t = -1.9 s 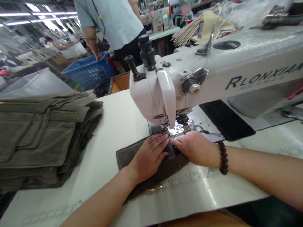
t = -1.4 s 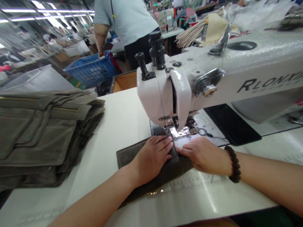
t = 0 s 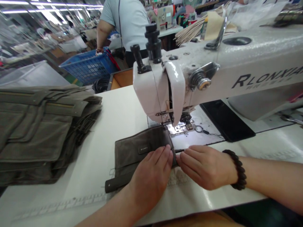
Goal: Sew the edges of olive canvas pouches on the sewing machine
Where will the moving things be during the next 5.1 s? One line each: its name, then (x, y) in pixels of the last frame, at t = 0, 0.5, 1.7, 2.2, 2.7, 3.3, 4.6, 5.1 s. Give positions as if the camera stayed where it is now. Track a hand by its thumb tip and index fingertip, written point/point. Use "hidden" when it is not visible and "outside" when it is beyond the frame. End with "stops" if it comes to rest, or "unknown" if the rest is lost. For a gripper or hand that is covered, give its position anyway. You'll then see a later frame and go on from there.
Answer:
olive canvas zipper pouch: (143, 154) (142, 153) (140, 136) (140, 135) stops
left hand: (167, 166)/(173, 154) (168, 162)/(174, 153) (161, 139)/(168, 136) (159, 137)/(168, 135) (155, 133)/(166, 132) (159, 142)/(165, 136) (156, 140)/(165, 135) (159, 142)/(164, 138)
right hand: (183, 169)/(185, 168) (180, 166)/(183, 167) (176, 134)/(172, 133) (174, 135)/(172, 134) (179, 141)/(183, 137) (176, 141)/(170, 137) (174, 137)/(170, 133) (181, 137)/(173, 135)

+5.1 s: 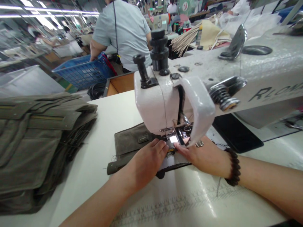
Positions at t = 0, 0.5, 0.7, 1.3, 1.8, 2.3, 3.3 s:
olive canvas zipper pouch: (142, 144) (141, 144) (142, 143) (142, 140) (141, 139) (141, 139) (127, 193)
left hand: (162, 155)/(167, 149) (162, 154)/(167, 149) (162, 152)/(167, 147) (161, 149)/(166, 143) (161, 148)/(166, 143) (161, 150)/(167, 144) (140, 222)/(164, 210)
right hand: (186, 148)/(177, 146) (187, 146)/(177, 145) (184, 145)/(176, 145) (180, 143)/(173, 140) (180, 143)/(173, 140) (180, 144)/(174, 140) (185, 159)/(193, 157)

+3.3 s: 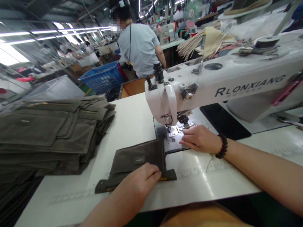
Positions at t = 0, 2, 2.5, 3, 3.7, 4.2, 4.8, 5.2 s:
olive canvas zipper pouch: (139, 164) (134, 105) stops
olive canvas zipper pouch: (36, 126) outside hidden (137, 223) hidden outside outside outside
left hand: (147, 179)/(164, 175) (29, 148)/(36, 135) outside outside outside/(145, 199) (157, 213)/(161, 178) (156, 187)/(161, 178) (154, 181)/(157, 178)

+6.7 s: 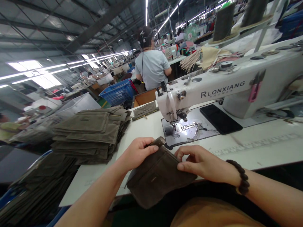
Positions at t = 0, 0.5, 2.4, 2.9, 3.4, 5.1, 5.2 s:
olive canvas zipper pouch: (157, 174) (160, 172) (159, 156) (160, 154) (159, 155) (164, 139) (164, 140)
left hand: (160, 148)/(161, 150) (162, 148)/(163, 149) (169, 137)/(170, 140) stops

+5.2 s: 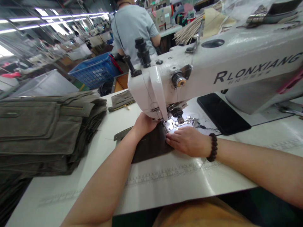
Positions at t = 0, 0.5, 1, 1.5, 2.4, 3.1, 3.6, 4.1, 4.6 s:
olive canvas zipper pouch: (150, 141) (151, 143) (149, 142) (149, 141) (148, 142) (148, 139) (148, 136) (142, 137) (144, 137)
right hand: (172, 143)/(167, 141) (174, 146)/(169, 143) (172, 149)/(166, 144) (170, 148)/(165, 144) (171, 149)/(166, 145) (170, 143)/(165, 140) (169, 141)/(165, 138) (187, 137)/(187, 134) (171, 139)/(171, 137)

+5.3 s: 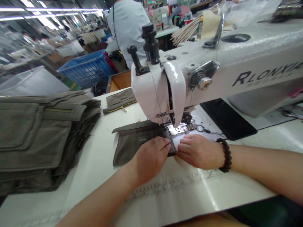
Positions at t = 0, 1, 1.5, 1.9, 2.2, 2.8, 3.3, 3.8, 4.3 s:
olive canvas zipper pouch: (142, 143) (143, 142) (143, 143) (144, 143) (144, 142) (144, 142) (143, 142) (142, 139) (140, 130)
left hand: (168, 151)/(171, 147) (170, 155)/(174, 152) (166, 150)/(172, 150) (166, 151)/(173, 150) (166, 151)/(172, 151) (168, 154)/(173, 150) (168, 154)/(173, 149) (168, 152)/(173, 146) (165, 141)/(168, 135)
right hand: (178, 155)/(184, 156) (184, 159)/(187, 158) (180, 157)/(181, 155) (179, 158)/(181, 157) (185, 160)/(189, 159) (183, 161)/(184, 157) (181, 162)/(176, 152) (179, 159)/(175, 150) (177, 152)/(171, 139)

